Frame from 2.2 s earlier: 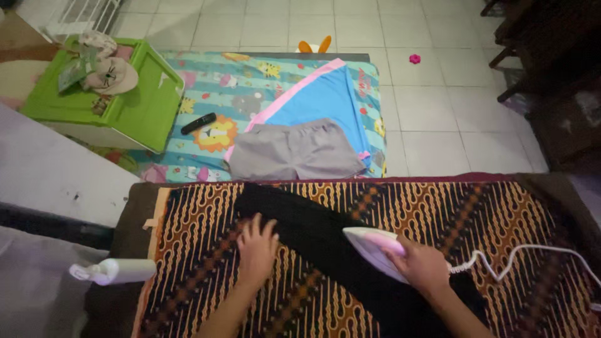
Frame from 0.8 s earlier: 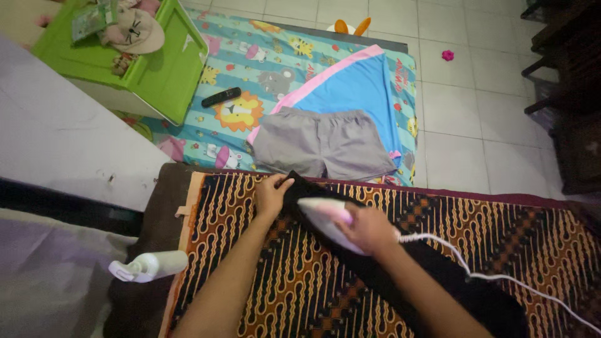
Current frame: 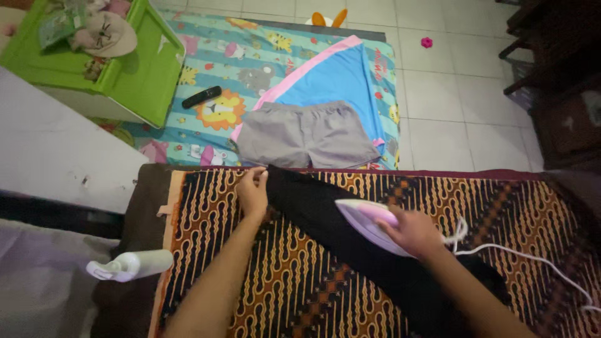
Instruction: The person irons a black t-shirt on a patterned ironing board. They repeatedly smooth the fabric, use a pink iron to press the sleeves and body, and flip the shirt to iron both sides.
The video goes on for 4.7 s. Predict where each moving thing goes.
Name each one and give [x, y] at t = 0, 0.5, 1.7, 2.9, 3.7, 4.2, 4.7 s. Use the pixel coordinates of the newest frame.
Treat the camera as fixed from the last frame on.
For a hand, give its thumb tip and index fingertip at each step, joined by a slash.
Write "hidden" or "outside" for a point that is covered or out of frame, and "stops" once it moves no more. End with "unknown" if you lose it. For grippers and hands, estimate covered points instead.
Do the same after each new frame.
pink and white iron: [379, 227] [425, 254] [336, 222] [345, 207] [450, 256] [553, 255] [546, 270]
black long-sleeved t-shirt: [437, 296] [447, 322] [456, 293] [455, 322] [455, 322] [455, 322] outside
left hand: [268, 171]/[260, 167] [367, 285]/[369, 279] [278, 192]/[258, 181] [299, 225]/[274, 182] [339, 254]/[347, 230] [447, 296]/[455, 274] [454, 299]/[461, 278]
right hand: [379, 223]/[390, 215] [425, 247]/[433, 240] [324, 217]/[340, 210] [336, 203]/[347, 191] [448, 260]/[457, 242] [529, 269]/[528, 245] [478, 326]/[494, 307]

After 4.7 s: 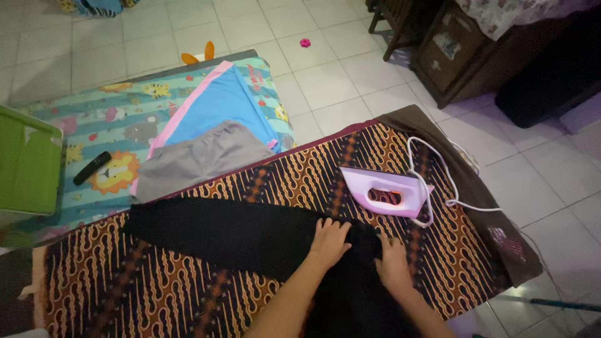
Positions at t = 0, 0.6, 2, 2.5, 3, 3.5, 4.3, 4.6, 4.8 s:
black long-sleeved t-shirt: [355, 286] [345, 337] outside outside outside [279, 268] [279, 255] [282, 252] [284, 249]
left hand: [349, 246]/[348, 225] [344, 301]/[353, 286] outside unknown
right hand: [377, 259]/[381, 236] [376, 315]/[377, 307] outside outside [493, 236]/[481, 218] [364, 175]/[370, 170] [301, 194]/[309, 191] [305, 179]/[308, 174] [304, 174]/[301, 175]

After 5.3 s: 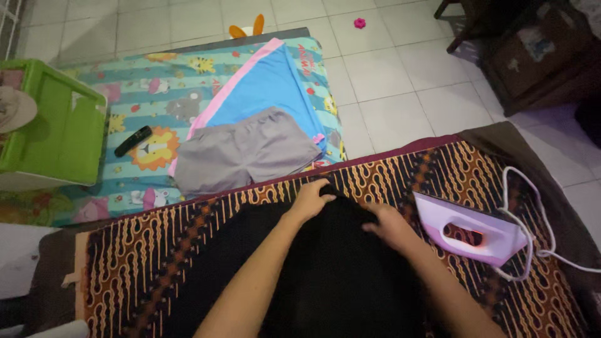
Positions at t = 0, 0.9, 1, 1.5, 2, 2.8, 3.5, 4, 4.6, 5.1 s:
pink and white iron: [468, 230] [468, 230] [468, 230] [468, 230] [474, 197] [363, 263] [346, 237] [342, 219] [355, 224] [358, 221]
black long-sleeved t-shirt: [333, 277] [341, 294] [341, 291] [340, 290] [340, 288] [312, 284] [304, 292] [305, 285] [318, 280] [311, 283]
left hand: [334, 197]/[329, 183] [377, 233]/[379, 212] [379, 234]/[378, 220] [394, 224]/[391, 214] [356, 202]/[356, 191] [334, 191]/[329, 183] [264, 211]/[254, 205] [257, 193]/[249, 193] [291, 198]/[279, 189] [298, 191]/[292, 185]
right hand: [363, 226]/[362, 203] [440, 237]/[454, 229] [425, 284]/[441, 280] [478, 271]/[488, 266] [454, 215]/[450, 201] [360, 270]/[366, 260] [341, 238]/[354, 227] [335, 220]/[349, 208] [349, 218]/[367, 218] [353, 213]/[372, 216]

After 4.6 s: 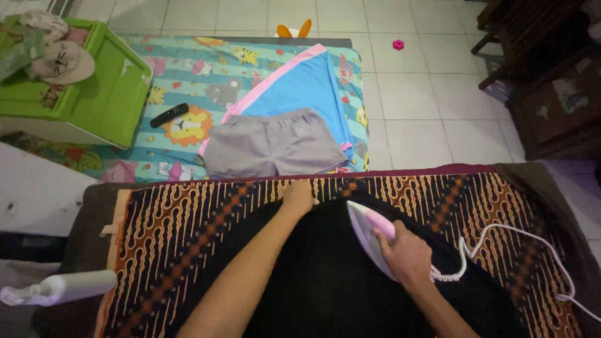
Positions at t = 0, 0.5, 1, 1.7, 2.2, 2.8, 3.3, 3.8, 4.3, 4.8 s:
pink and white iron: [379, 238] [383, 235] [383, 236] [365, 237] [346, 235] [322, 236] [289, 250] [265, 298] [268, 306] [280, 242]
black long-sleeved t-shirt: [329, 286] [323, 288] [323, 286] [322, 288] [323, 289] [305, 295] [293, 306] [295, 319] [299, 329] [293, 317]
left hand: [316, 202]/[305, 192] [326, 196]/[321, 190] [342, 208]/[338, 201] [325, 202]/[320, 189] [284, 197]/[276, 191] [241, 244]/[228, 233] [214, 230]/[216, 236] [209, 261]/[202, 253] [203, 249]/[193, 242] [207, 243]/[199, 240]
right hand: [375, 231]/[393, 235] [380, 227]/[398, 234] [382, 226]/[399, 233] [363, 231]/[378, 230] [343, 240]/[354, 227] [319, 241]/[328, 226] [287, 255]/[296, 235] [261, 312]/[269, 291] [265, 321]/[275, 301] [270, 245]/[284, 229]

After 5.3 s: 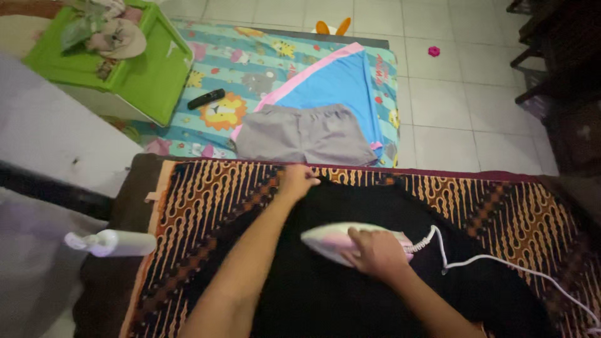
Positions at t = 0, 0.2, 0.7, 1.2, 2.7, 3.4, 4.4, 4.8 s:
pink and white iron: [349, 244] [352, 215] [325, 223] [349, 228] [312, 298] [397, 246] [546, 253] [546, 253]
black long-sleeved t-shirt: [343, 286] [335, 277] [335, 282] [329, 287] [323, 302] [325, 291] [349, 285] [329, 279]
left hand: [319, 183]/[313, 176] [314, 178]/[310, 175] [270, 205]/[264, 206] [254, 227]/[253, 212] [235, 310]/[230, 307] [198, 320]/[179, 316] [431, 321]/[449, 327] outside
right hand: [341, 251]/[353, 237] [338, 209]/[356, 207] [309, 223]/[325, 210] [340, 224]/[358, 217] [299, 291]/[315, 278] [385, 244]/[400, 233] [507, 287]/[507, 276] outside

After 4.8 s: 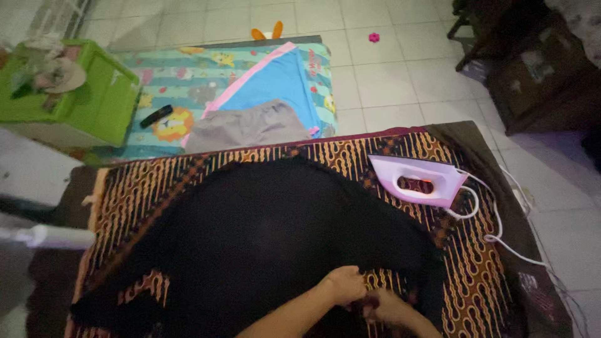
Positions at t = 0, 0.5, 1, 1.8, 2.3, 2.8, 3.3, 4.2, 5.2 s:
black long-sleeved t-shirt: [263, 249] [246, 278] outside outside outside outside [371, 315] [287, 235] [285, 259]
left hand: [351, 310]/[355, 297] [331, 293]/[344, 287] outside outside unknown
right hand: [370, 315]/[363, 306] [348, 337]/[349, 308] outside outside outside outside unknown

